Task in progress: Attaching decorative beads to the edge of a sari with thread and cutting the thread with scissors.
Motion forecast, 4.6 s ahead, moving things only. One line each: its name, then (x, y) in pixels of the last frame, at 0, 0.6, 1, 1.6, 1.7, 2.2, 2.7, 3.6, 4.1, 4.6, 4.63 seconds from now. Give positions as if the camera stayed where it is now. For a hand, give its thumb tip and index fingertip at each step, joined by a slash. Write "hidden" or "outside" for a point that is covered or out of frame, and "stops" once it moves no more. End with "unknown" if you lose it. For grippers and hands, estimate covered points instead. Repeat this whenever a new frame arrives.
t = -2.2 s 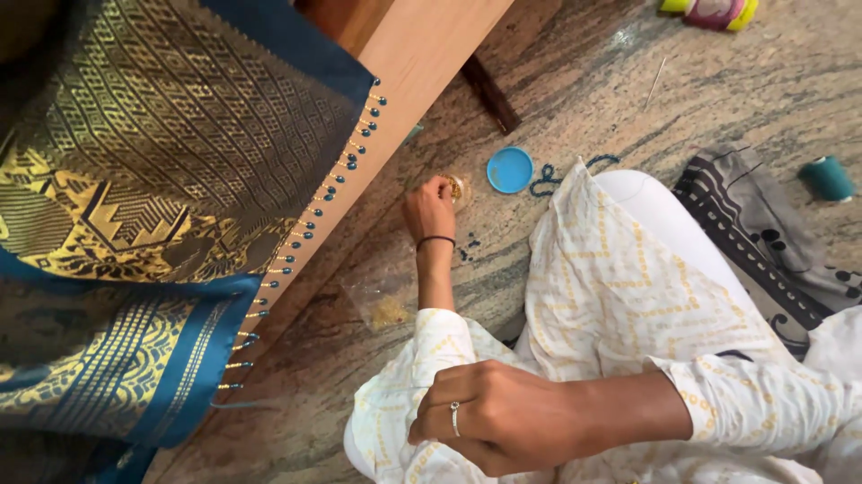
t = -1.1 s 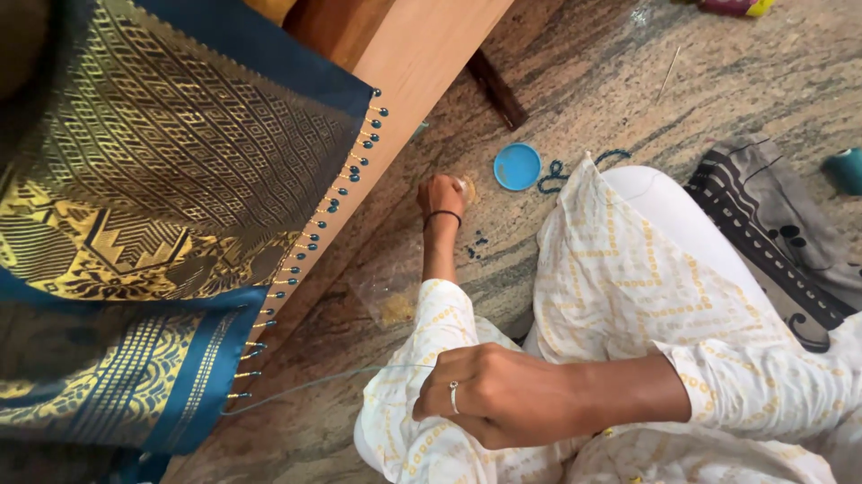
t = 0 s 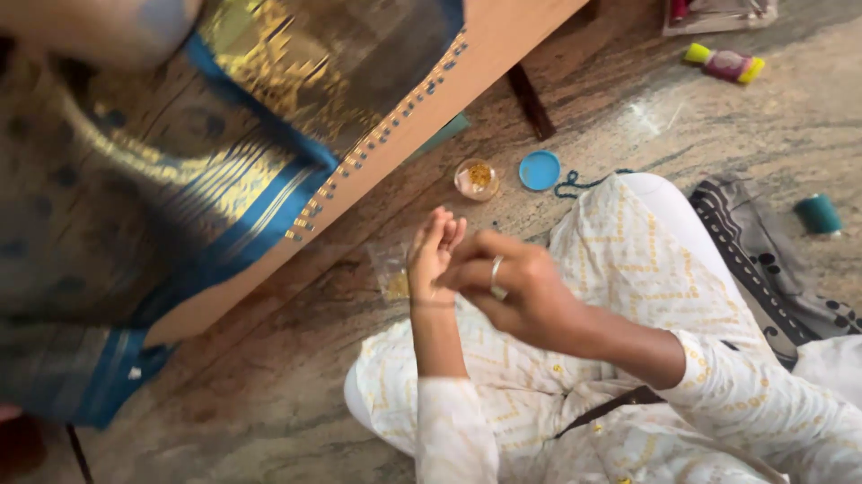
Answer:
needle with blue thread: (430, 304) (388, 353) (385, 363) (390, 365) (392, 361) (389, 353) (396, 357) stops
small gold beads: hidden (387, 330) (386, 340) (392, 341) (392, 339) (389, 333) (391, 334) (392, 332) (393, 331) (405, 332) (405, 332)
left hand: (442, 219)/(444, 212) (384, 340)/(382, 324) (383, 351)/(384, 335) (391, 351)/(389, 335) (390, 349)/(388, 333) (389, 343)/(386, 328) (387, 342)/(384, 328) (388, 341)/(383, 327) (389, 342)/(386, 327) (396, 342)/(392, 328) (396, 342)/(392, 328)
right hand: (460, 291)/(444, 282) (409, 351)/(409, 347) (406, 367)/(400, 365) (409, 365)/(409, 360) (410, 361)/(406, 354) (413, 352)/(404, 347) stops

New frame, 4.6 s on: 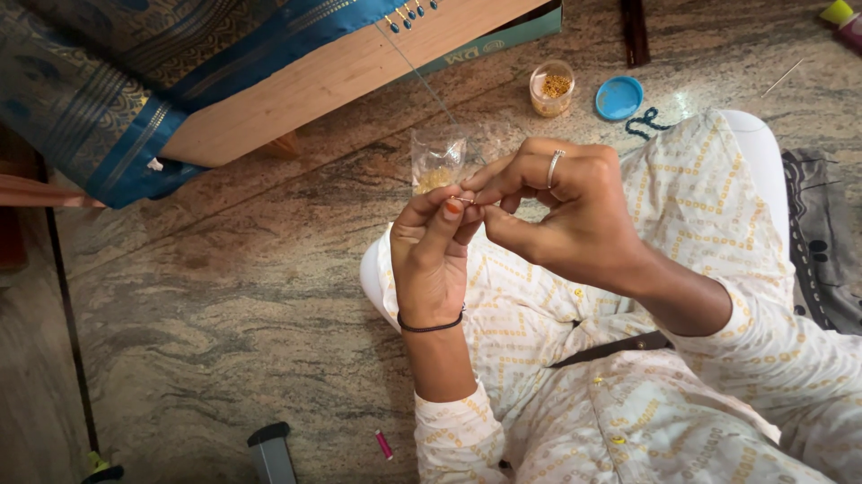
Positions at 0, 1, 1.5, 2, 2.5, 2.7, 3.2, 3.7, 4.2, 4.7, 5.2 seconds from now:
needle with blue thread: (467, 200) (461, 198) (456, 202) (456, 203) (457, 201) (459, 194) (476, 178) (491, 195) (504, 211) (491, 222) (521, 189)
small gold beads: (462, 200) (465, 198) (459, 204) (460, 205) (462, 203) (465, 197) hidden hidden hidden hidden (488, 148)
left hand: (449, 207)/(449, 192) (428, 199)/(408, 147) (428, 205)/(414, 149) (434, 207)/(421, 154) (438, 206)/(429, 156) (457, 199)/(430, 152) (476, 178)/(421, 132) (426, 153)/(401, 138) (551, 162)/(554, 152) (563, 159)/(563, 153) (612, 150)/(614, 115)
right hand: (485, 208)/(483, 200) (487, 209)/(483, 197) (480, 212)/(475, 196) (482, 215)/(476, 199) (483, 213)/(479, 196) (476, 200)/(483, 180) (487, 188)/(491, 174) (510, 227)/(512, 223) (524, 260)/(521, 255) (512, 265)/(505, 258) (542, 233)/(539, 222)

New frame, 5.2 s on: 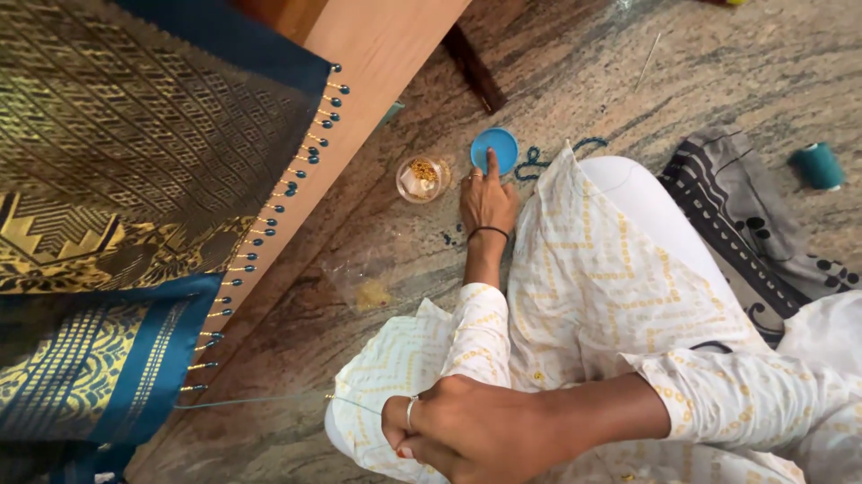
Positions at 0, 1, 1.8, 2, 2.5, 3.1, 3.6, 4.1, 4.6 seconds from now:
needle with blue thread: (379, 413) (393, 419) (385, 362) (370, 395) (354, 434) (336, 448) (331, 451) (334, 450) (344, 448)
small gold beads: (329, 397) (329, 418) (321, 371) (320, 361) (299, 388) (299, 397) (297, 401) (292, 403) (292, 408)
dark blue bead: hidden hidden (378, 360) (367, 388) (358, 416) (348, 433) stops
left hand: (505, 184)/(489, 150) (496, 168)/(490, 166) (361, 367)/(362, 354) (351, 396)/(351, 380) (340, 421)/(343, 404) (326, 438)/(331, 414) (327, 440)/(330, 414) (330, 440)/(333, 416) (346, 438)/(345, 417)
right hand: (415, 450)/(408, 442) (419, 441)/(419, 432) (407, 361)/(397, 353) (391, 390)/(383, 384) (378, 424)/(371, 423) (367, 446)/(353, 441) (361, 449)/(348, 444) (363, 448)/(353, 442) (354, 453)/(346, 440)

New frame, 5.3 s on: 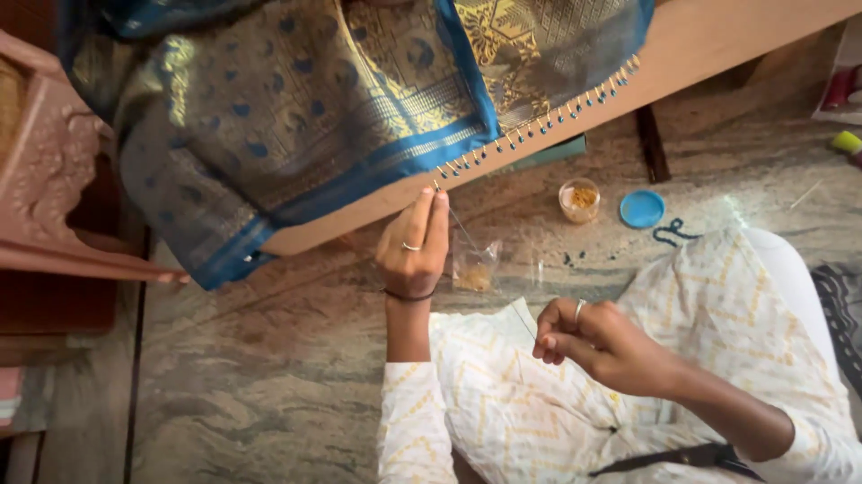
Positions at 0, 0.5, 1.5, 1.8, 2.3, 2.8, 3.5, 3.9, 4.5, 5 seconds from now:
needle with blue thread: (533, 339) (518, 329) (469, 199) (467, 199) (468, 198) (469, 197) (465, 196) (462, 210) (454, 165) (553, 51)
small gold beads: (436, 186) (445, 184) (463, 191) (462, 191) (465, 192) (465, 191) hidden hidden hidden hidden
left hand: (445, 205)/(445, 196) (444, 205)/(453, 199) (459, 202)/(460, 191) (459, 202)/(459, 190) (457, 204)/(459, 190) (458, 204)/(458, 193) (456, 204)/(457, 191) (448, 188)/(457, 182) (458, 186)/(460, 179) (449, 185)/(453, 181)
right hand: (549, 335)/(549, 342) (525, 338)/(527, 342) (480, 213)/(478, 208) (477, 213)/(476, 208) (478, 206)/(476, 202) (479, 207)/(479, 203) (473, 201)/(471, 197) (470, 205)/(469, 200) (458, 152)/(460, 145) (583, 26)/(593, 23)

